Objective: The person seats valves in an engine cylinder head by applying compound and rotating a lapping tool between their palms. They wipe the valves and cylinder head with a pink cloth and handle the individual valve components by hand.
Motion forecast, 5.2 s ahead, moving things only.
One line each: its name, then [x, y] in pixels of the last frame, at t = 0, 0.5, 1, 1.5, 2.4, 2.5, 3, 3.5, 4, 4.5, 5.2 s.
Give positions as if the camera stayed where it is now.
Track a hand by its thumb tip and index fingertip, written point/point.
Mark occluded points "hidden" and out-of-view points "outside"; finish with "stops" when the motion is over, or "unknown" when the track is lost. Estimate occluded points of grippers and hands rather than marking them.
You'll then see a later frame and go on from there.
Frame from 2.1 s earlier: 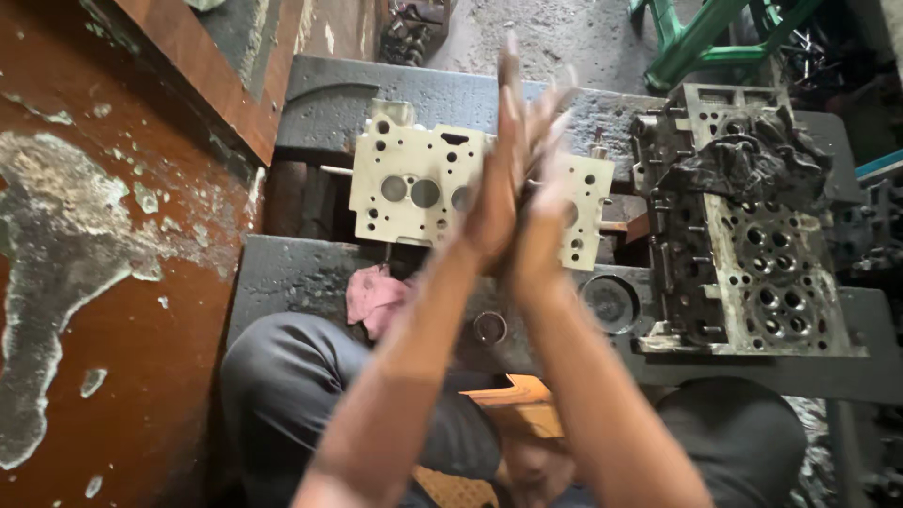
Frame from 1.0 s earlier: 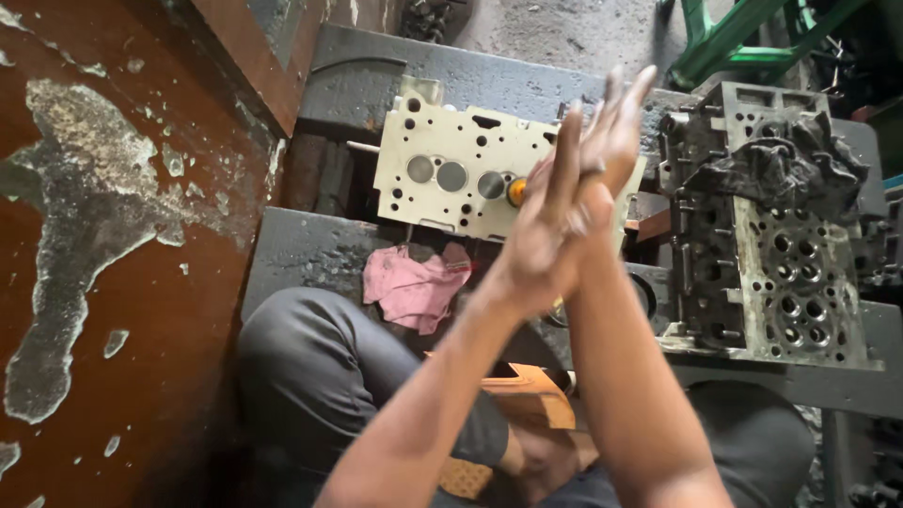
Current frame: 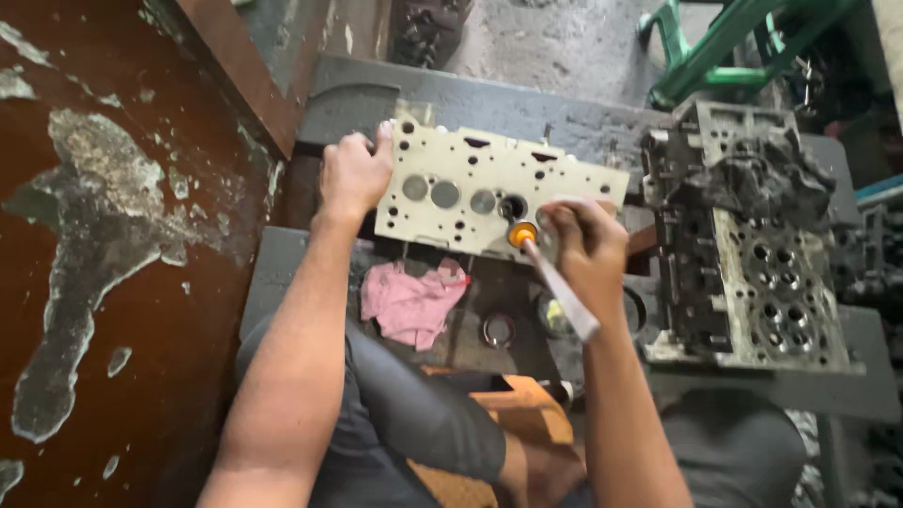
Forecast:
valve lapping stick with orange suction cup: [555, 282] [559, 275] [699, 225] [628, 227] [684, 242] [661, 227] [616, 194] [538, 214] [540, 206] [541, 209] [547, 203]
metal engine valve: hidden hidden [524, 260] [495, 301] [538, 219] [532, 209] [529, 205] hidden hidden hidden hidden
pink cloth: [412, 301] [412, 301] [423, 310] [478, 322] [429, 310] [424, 308] [438, 300] stops
left hand: [392, 128]/[376, 156] [398, 219]/[357, 198] [407, 303]/[414, 284] [463, 286]/[456, 289] [438, 280]/[439, 275] [439, 276]/[431, 273] [444, 244]/[431, 248] [395, 128]/[378, 135] [398, 136]/[381, 140] [399, 138]/[380, 138] [617, 199]/[581, 118]
right hand: [562, 202]/[552, 200] [522, 255]/[527, 228] [651, 216]/[626, 232] [591, 225]/[574, 249] [614, 213]/[616, 216] [591, 204]/[599, 206] [561, 187]/[574, 191] [525, 212]/[539, 182] [567, 209]/[557, 206] [523, 192]/[563, 184] [581, 172]/[563, 137]

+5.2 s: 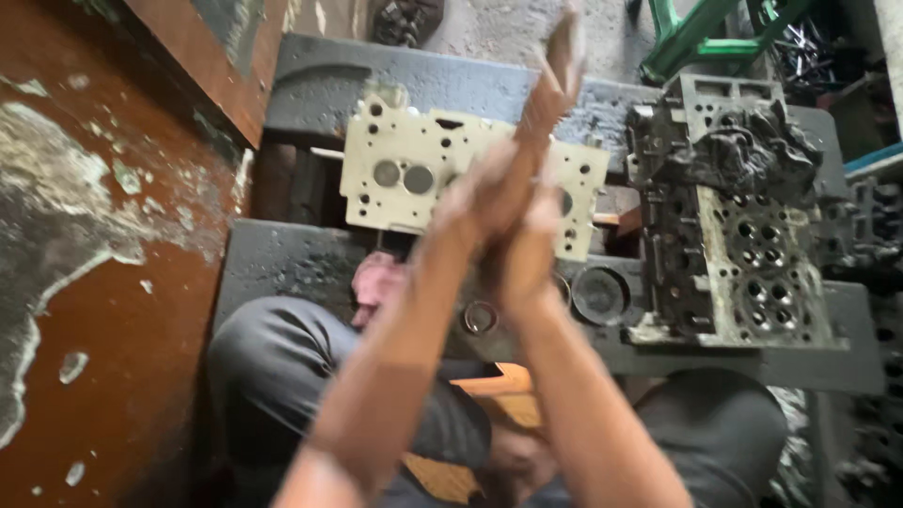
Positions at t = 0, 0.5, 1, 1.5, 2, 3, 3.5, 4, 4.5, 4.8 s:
valve lapping stick with orange suction cup: [519, 184] [527, 179] [532, 182] [534, 201] [526, 173] [628, 249] [524, 319] [530, 333] stops
metal engine valve: hidden hidden hidden hidden [479, 185] [529, 213] [464, 182] [464, 185] [483, 184] [518, 165]
left hand: [588, 177]/[550, 94] [586, 254]/[533, 149] [610, 296]/[548, 187] [336, 82]/[336, 72] [427, 131]/[432, 127] [504, 209]/[520, 183] [449, 151]/[459, 141] [441, 149]/[455, 146] [461, 154]/[469, 148] [520, 141]/[514, 117]
right hand: [553, 151]/[535, 115] [636, 65]/[647, 33] [681, 54]/[700, 8] [535, 205]/[542, 187] [513, 181]/[521, 172] [602, 221]/[574, 234] [539, 368]/[558, 368] [604, 275]/[614, 269] [766, 176]/[759, 188] [731, 185]/[742, 178]

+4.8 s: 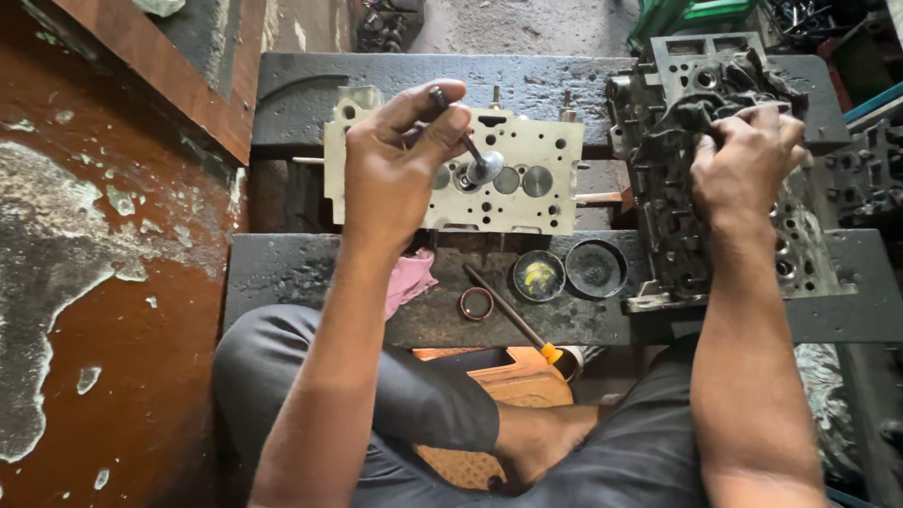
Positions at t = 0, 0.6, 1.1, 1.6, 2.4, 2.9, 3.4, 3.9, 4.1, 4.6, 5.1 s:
metal engine valve: [467, 141] [500, 190] [515, 230] [518, 241] [517, 227] [505, 224] [506, 226] [501, 226] [503, 229] [504, 228] [493, 224]
dark grey rag: [717, 113] [520, 292] [568, 356] [580, 384] [555, 336] [548, 317] [529, 310] [519, 326] [515, 325] [502, 325] [500, 319]
left hand: [462, 116]/[458, 94] [495, 172]/[504, 158] [517, 203]/[509, 197] [521, 208]/[528, 192] [543, 217]/[509, 212] [508, 205]/[512, 194] [523, 211]/[492, 201] [502, 204]/[496, 191] [518, 214]/[493, 194] [509, 208]/[496, 196] [495, 207]/[507, 186]
right hand: [701, 144]/[712, 136] [564, 266]/[539, 207] [553, 266]/[515, 229] [561, 301]/[502, 275] [552, 291]/[497, 271] [562, 285]/[504, 265] [539, 262]/[490, 266] [546, 275]/[494, 268] [525, 277]/[486, 259] [542, 258]/[493, 278] [517, 267]/[491, 268]

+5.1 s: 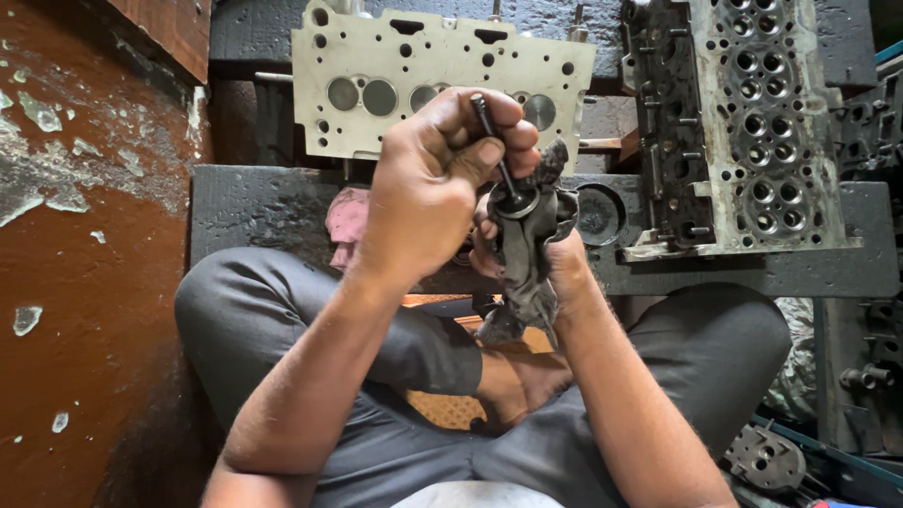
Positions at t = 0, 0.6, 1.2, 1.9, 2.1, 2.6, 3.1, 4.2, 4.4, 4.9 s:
metal engine valve: [501, 161] [522, 164] [505, 163] [407, 83] [356, 71] [418, 205] [419, 230] stops
dark grey rag: [528, 254] [526, 270] [534, 257] [681, 179] [772, 199] [739, 164] [751, 164] [486, 200] [595, 167] [437, 109]
left hand: [504, 141]/[520, 114] [549, 178]/[522, 145] [497, 135]/[517, 114] [385, 61]/[382, 40] [330, 42]/[316, 21] [432, 186]/[437, 178] [413, 227]/[414, 212] [462, 123]/[440, 102] [444, 112]/[423, 67] [323, 89]/[291, 71]
right hand: [525, 214]/[494, 216] [524, 213]/[505, 177] [538, 220]/[500, 202] [717, 161]/[670, 145] [898, 150]/[854, 149] [781, 157]/[752, 131] [772, 173]/[753, 140] [531, 223]/[504, 217] [677, 91]/[611, 93] [467, 111]/[476, 107]

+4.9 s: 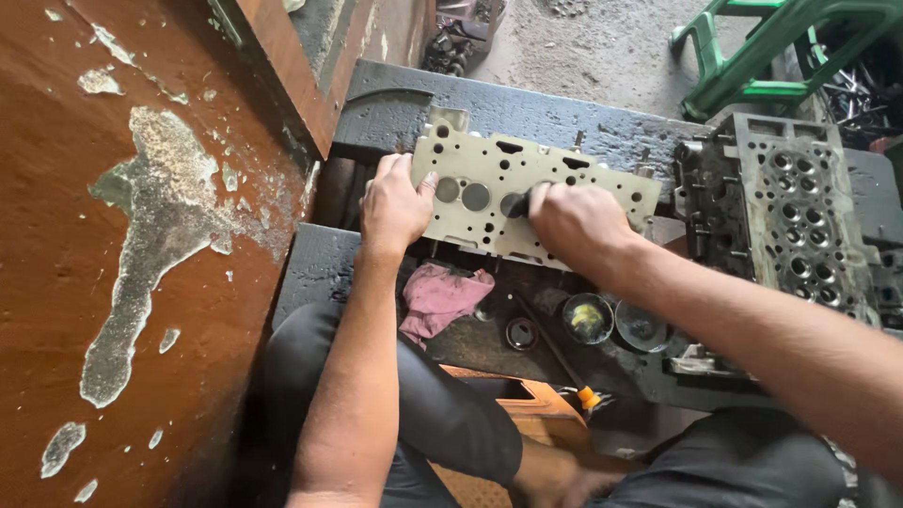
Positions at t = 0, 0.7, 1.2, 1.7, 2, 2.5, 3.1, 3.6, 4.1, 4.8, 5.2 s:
dark grey rag: [525, 206] [534, 243] [573, 250] [580, 207] [548, 237] [512, 168] [557, 212] [591, 229] [609, 217] [500, 207] [544, 227]
left hand: [434, 177]/[408, 159] [439, 173]/[416, 162] [436, 168]/[413, 159] [443, 174]/[419, 161] [438, 171]/[415, 161] [431, 167]/[424, 163] [441, 177]/[418, 162] [441, 173]/[416, 158] [442, 172]/[422, 154] [505, 144]/[506, 165] [499, 152]/[483, 164]
right hand: [552, 213]/[559, 210] [531, 218]/[547, 220] [569, 204]/[558, 222] [549, 231]/[551, 225] [554, 196]/[555, 209] [452, 152]/[455, 130] [497, 207]/[494, 191] [582, 254]/[584, 226] [597, 244]/[607, 218] [499, 241]/[498, 172] [605, 257]/[597, 252]

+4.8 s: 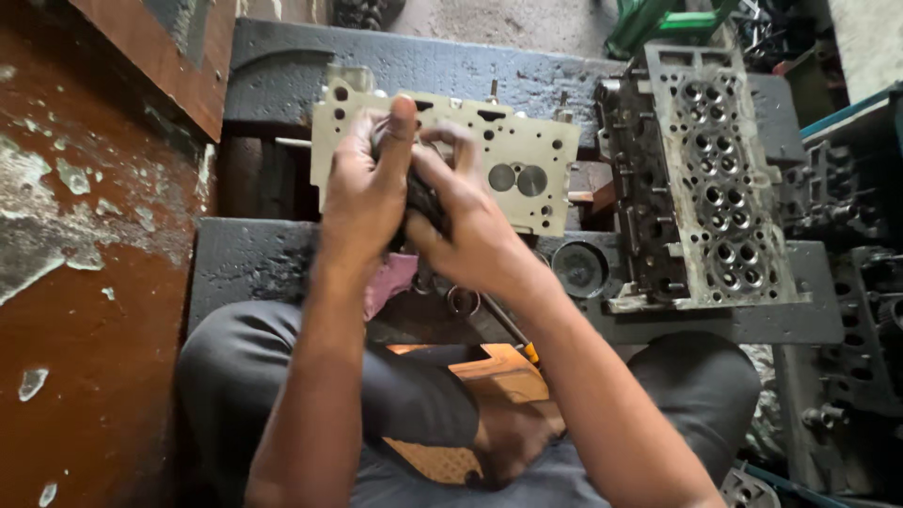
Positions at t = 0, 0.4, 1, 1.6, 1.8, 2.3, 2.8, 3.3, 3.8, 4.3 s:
pink cloth: [391, 281] [391, 281] [391, 281] [391, 281] [391, 281] [378, 313] [421, 285] [451, 245] [483, 241] [518, 248]
dark grey rag: [416, 183] [467, 197] [489, 213] [479, 223] [540, 162] [760, 149] [739, 156] stops
left hand: [400, 113]/[413, 137] [399, 123]/[389, 138] [379, 151]/[335, 122] [381, 158]/[329, 126] [382, 160]/[331, 127] [418, 320]/[425, 284] [440, 207]/[436, 197] [384, 141]/[398, 125] [381, 150]/[344, 126] [371, 139]/[346, 127]
right hand: [416, 221]/[399, 145] [528, 222]/[521, 217] [481, 195]/[492, 200] [480, 179]/[485, 186] [472, 205]/[482, 202] [761, 150]/[774, 133] [467, 317]/[474, 241] [476, 314]/[473, 277] [591, 247]/[590, 219] [480, 194]/[491, 205]

